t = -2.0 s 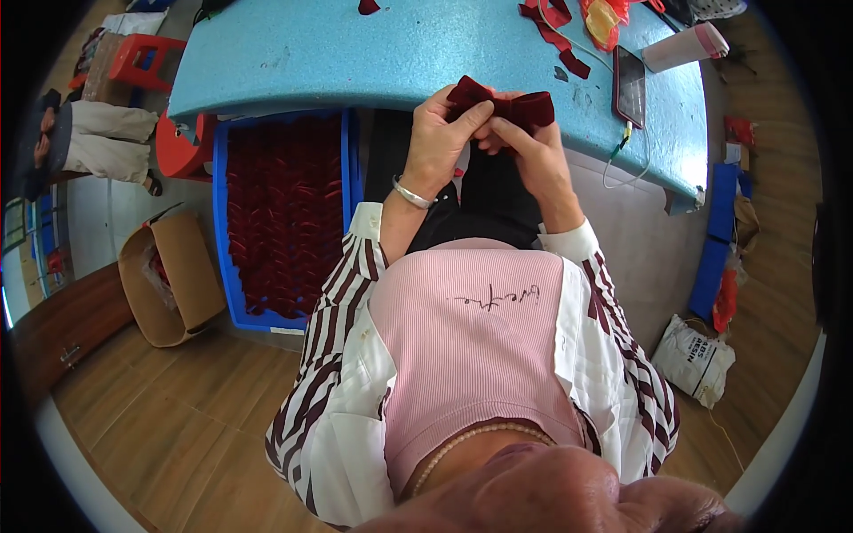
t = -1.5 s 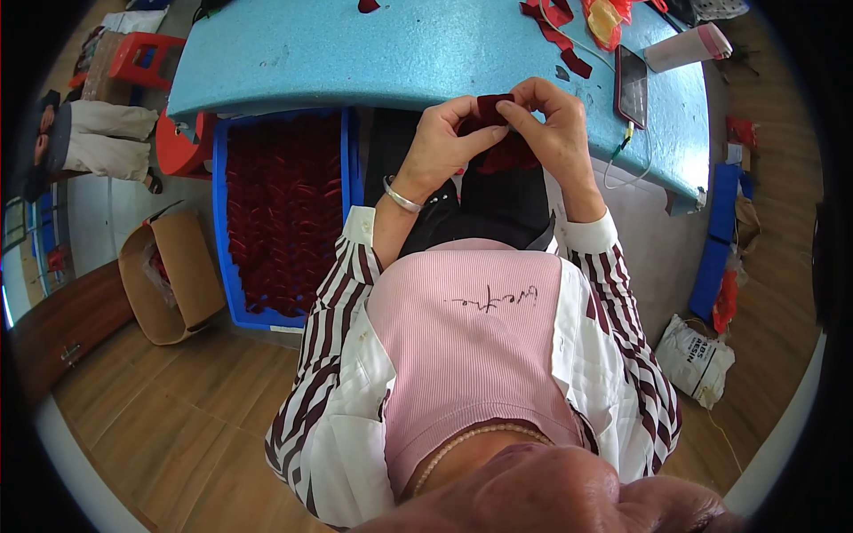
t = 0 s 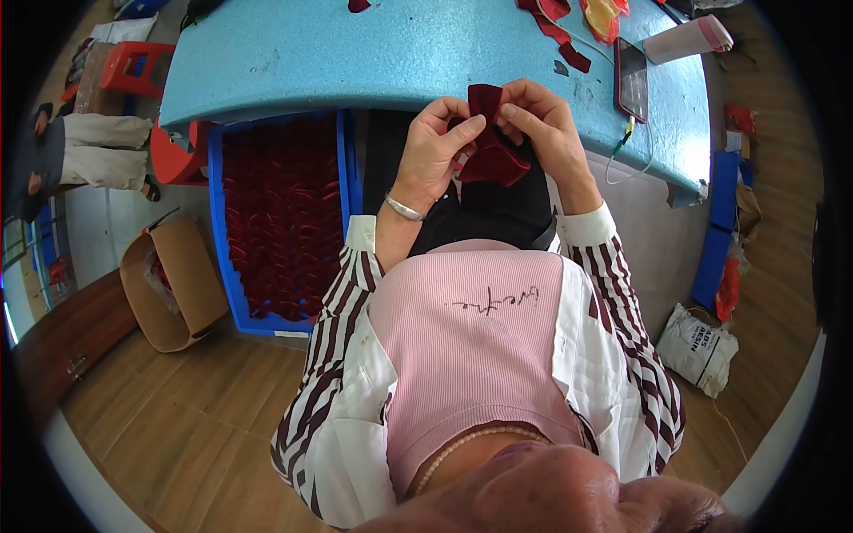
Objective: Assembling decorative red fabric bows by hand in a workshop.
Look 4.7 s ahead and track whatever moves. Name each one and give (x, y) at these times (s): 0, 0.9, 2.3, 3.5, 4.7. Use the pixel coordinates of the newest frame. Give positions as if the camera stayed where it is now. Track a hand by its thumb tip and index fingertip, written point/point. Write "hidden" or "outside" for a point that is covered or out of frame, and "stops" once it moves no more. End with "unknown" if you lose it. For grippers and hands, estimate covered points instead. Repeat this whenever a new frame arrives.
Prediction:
dark red velvet bow: (489, 133) (488, 129) (470, 123) (458, 114) (475, 121)
left hand: (480, 119)/(472, 117) (479, 120)/(471, 116) (469, 120)/(461, 109) (454, 108)/(446, 98) (472, 111)/(467, 113)
right hand: (509, 104)/(501, 100) (494, 107)/(497, 107) (476, 105)/(477, 103) (498, 110)/(485, 110) (495, 139)/(490, 133)

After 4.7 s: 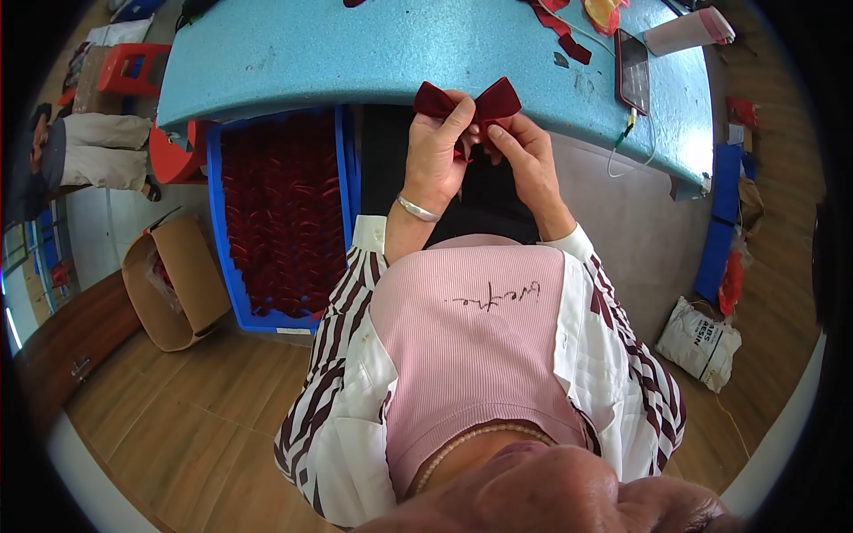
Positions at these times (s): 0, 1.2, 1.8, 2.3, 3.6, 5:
dark red velvet bow: (471, 113) (486, 140) (467, 118) (481, 117) (477, 112) (496, 136)
left hand: (467, 103)/(462, 105) (490, 138)/(481, 133) (466, 114)/(452, 108) (484, 110)/(481, 103) (471, 101)/(478, 103) (483, 148)/(484, 144)
right hand: (492, 132)/(486, 126) (525, 135)/(519, 116) (498, 116)/(495, 102) (503, 86)/(503, 105) (494, 101)/(485, 107) (504, 130)/(499, 132)

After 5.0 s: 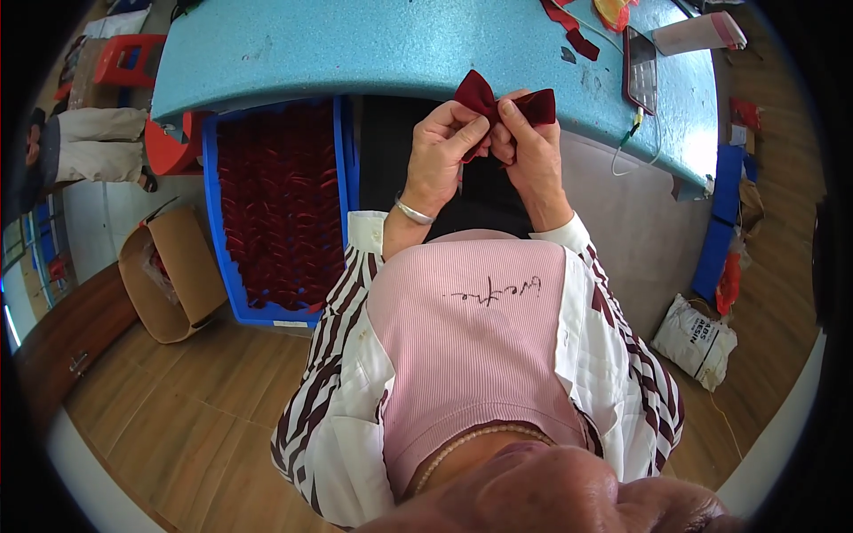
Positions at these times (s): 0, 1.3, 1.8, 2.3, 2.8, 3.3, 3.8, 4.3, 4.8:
dark red velvet bow: (498, 109) (495, 116) (497, 114) (474, 87) (469, 94) (454, 99) (454, 105) (466, 108) (467, 110)
left hand: (484, 120)/(486, 117) (500, 134)/(497, 109) (492, 120)/(491, 103) (476, 95)/(464, 77) (470, 100)/(465, 86) (459, 110)/(457, 95) (427, 113)/(430, 99) (446, 118)/(441, 107) (446, 114)/(447, 110)
right hand: (507, 103)/(501, 105) (488, 89)/(497, 95) (483, 67)/(492, 80) (497, 100)/(489, 76) (497, 113)/(489, 92) (491, 106)/(488, 84) (487, 106)/(483, 90) (496, 107)/(490, 93) (491, 117)/(481, 111)

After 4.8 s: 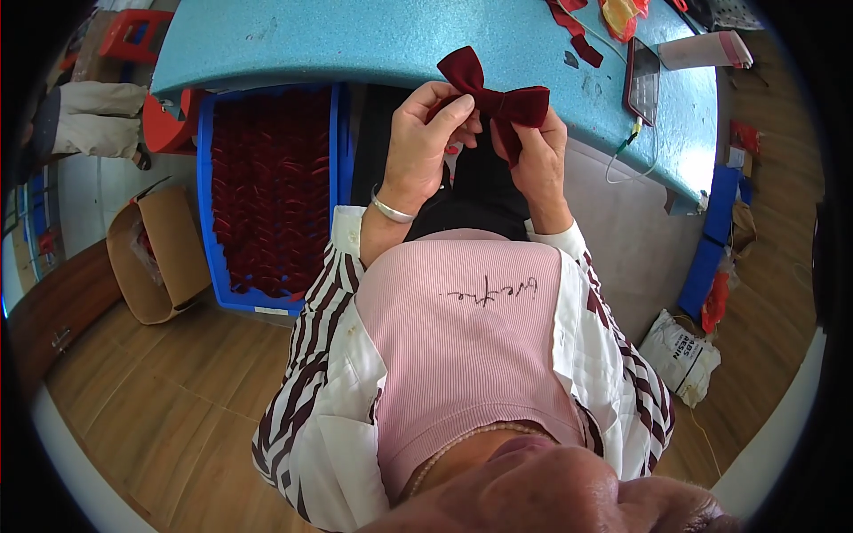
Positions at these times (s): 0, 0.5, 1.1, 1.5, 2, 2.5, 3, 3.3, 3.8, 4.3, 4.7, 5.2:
dark red velvet bow: (490, 101) (499, 110) (506, 104) (513, 89) (514, 75) (510, 90) (506, 105) (500, 114) (471, 95) (457, 96) (469, 106) (455, 102)
left hand: (470, 102)/(469, 98) (482, 111)/(480, 110) (491, 114)/(485, 113) (501, 96)/(496, 100) (496, 84)/(495, 86) (505, 98)/(500, 89) (504, 102)/(507, 99) (498, 114)/(498, 110) (465, 94)/(470, 89) (452, 90)/(458, 91) (469, 102)/(471, 102) (452, 96)/(453, 99)
right hand: (513, 111)/(503, 104) (497, 117)/(498, 101) (509, 107)/(502, 105) (514, 89)/(505, 92) (522, 72)/(509, 77) (529, 86)/(509, 100) (557, 88)/(529, 92) (526, 96)/(513, 104) (500, 105)/(486, 102) (494, 131)/(485, 143) (499, 96)/(495, 100) (536, 90)/(520, 108)

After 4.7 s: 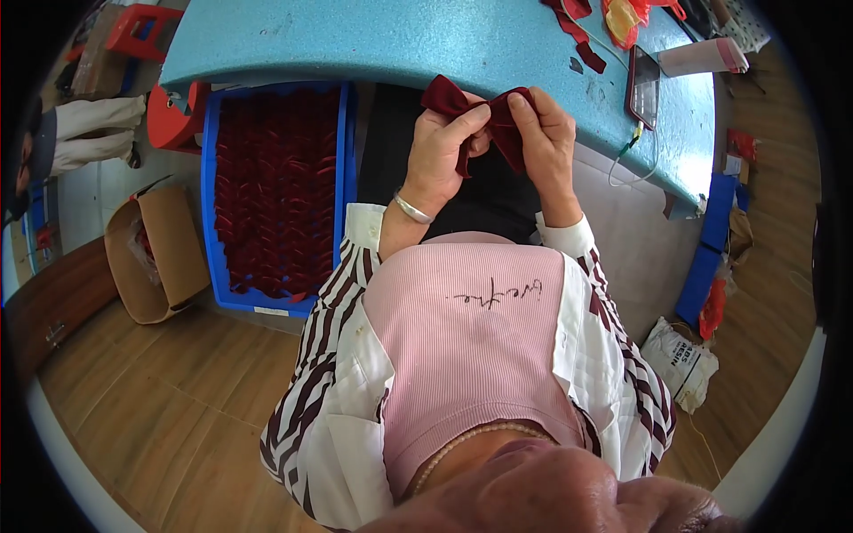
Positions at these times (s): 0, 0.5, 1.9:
dark red velvet bow: (482, 112) (469, 108) (414, 105)
left hand: (483, 108)/(485, 108) (466, 102)/(468, 105) (401, 102)/(407, 101)
right hand: (512, 103)/(507, 106) (548, 98)/(531, 115) (419, 152)/(419, 168)

